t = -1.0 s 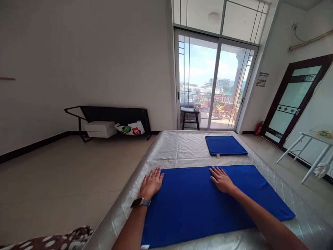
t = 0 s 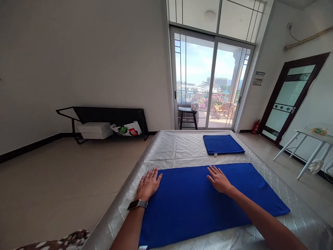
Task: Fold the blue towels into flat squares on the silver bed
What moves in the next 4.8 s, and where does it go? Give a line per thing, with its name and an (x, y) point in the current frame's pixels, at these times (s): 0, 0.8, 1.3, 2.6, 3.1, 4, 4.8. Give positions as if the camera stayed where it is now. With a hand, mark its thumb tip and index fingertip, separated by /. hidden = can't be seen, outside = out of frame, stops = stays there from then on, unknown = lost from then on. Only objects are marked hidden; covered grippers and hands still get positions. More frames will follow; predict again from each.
right hand: (208, 175)/(208, 167) (252, 170)/(251, 164) (243, 187)/(243, 177) (240, 167)/(241, 162) (246, 166)/(247, 161) (198, 178)/(198, 169) (245, 167)/(244, 162)

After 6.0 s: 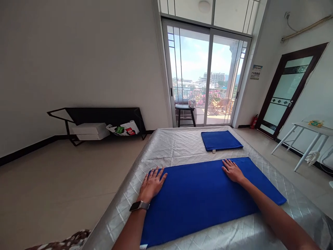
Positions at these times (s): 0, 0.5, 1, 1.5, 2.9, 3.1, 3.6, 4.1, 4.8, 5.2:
right hand: (222, 167)/(222, 160) (243, 163)/(244, 158) (203, 172)/(203, 163) (237, 162)/(238, 157) (242, 162)/(242, 157) (243, 162)/(244, 157) (229, 169)/(223, 161) (210, 170)/(208, 163) (241, 162)/(243, 157) (209, 169)/(208, 161)

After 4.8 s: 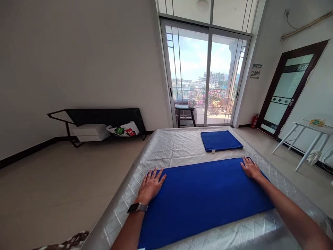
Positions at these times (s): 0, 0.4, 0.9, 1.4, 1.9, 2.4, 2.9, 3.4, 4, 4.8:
right hand: (241, 162)/(242, 157) (208, 169)/(208, 161) (227, 165)/(226, 159) (243, 160)/(243, 156) (186, 180)/(188, 169) (236, 162)/(237, 157) (224, 173)/(225, 164) (215, 187)/(218, 175) (265, 179)/(265, 170) (228, 165)/(230, 158)

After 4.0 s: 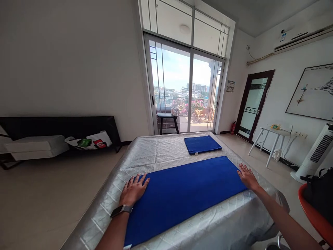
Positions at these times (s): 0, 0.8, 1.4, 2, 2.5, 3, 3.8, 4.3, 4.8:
left hand: (144, 182)/(145, 175) (141, 187)/(144, 179) (136, 193)/(141, 184) (143, 183)/(144, 175) (175, 184)/(177, 174) (151, 186)/(152, 179) (151, 183)/(149, 175) (151, 182)/(149, 174) (144, 189)/(149, 182)
right hand: (237, 171)/(237, 164) (209, 164)/(211, 158) (220, 159)/(223, 155) (209, 166)/(210, 160) (180, 176)/(182, 168) (215, 160)/(217, 156) (212, 159)/(212, 154) (166, 177)/(168, 169) (220, 160)/(222, 156)

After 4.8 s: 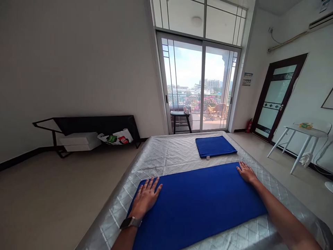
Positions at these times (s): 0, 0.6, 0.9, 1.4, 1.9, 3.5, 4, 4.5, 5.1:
blue towel: (200, 201) (200, 201) (200, 201) (200, 201) (200, 201) (200, 201) (200, 201) (214, 196) (217, 196)
left hand: (154, 193)/(160, 185) (161, 186)/(159, 177) (162, 185)/(160, 176) (159, 188)/(160, 179) (150, 195)/(155, 187) unknown
right hand: (236, 167)/(237, 161) (231, 168)/(231, 159) (175, 191)/(180, 176) (212, 187)/(216, 176) (250, 179)/(252, 172) (275, 190)/(273, 195) (279, 202)/(276, 205) (274, 203)/(266, 197) (280, 202)/(272, 197)

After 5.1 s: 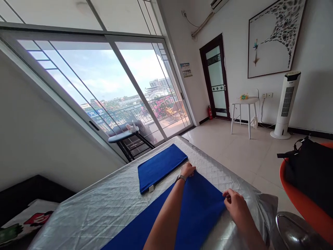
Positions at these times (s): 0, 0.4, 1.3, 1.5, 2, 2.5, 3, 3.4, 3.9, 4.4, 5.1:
blue towel: (185, 217) (186, 215) (175, 227) (167, 221) (160, 241) (166, 239) (165, 239) (155, 232) (130, 229) (159, 207) (180, 222)
left hand: (197, 166)/(195, 168) (199, 163)/(198, 165) (175, 165)/(175, 168) (144, 188)/(142, 192) outside outside outside outside (46, 204)/(29, 210) (110, 153)/(103, 157) unknown
right hand: (228, 198)/(221, 197) (228, 196)/(223, 196) (188, 228)/(177, 229) outside outside outside outside unknown

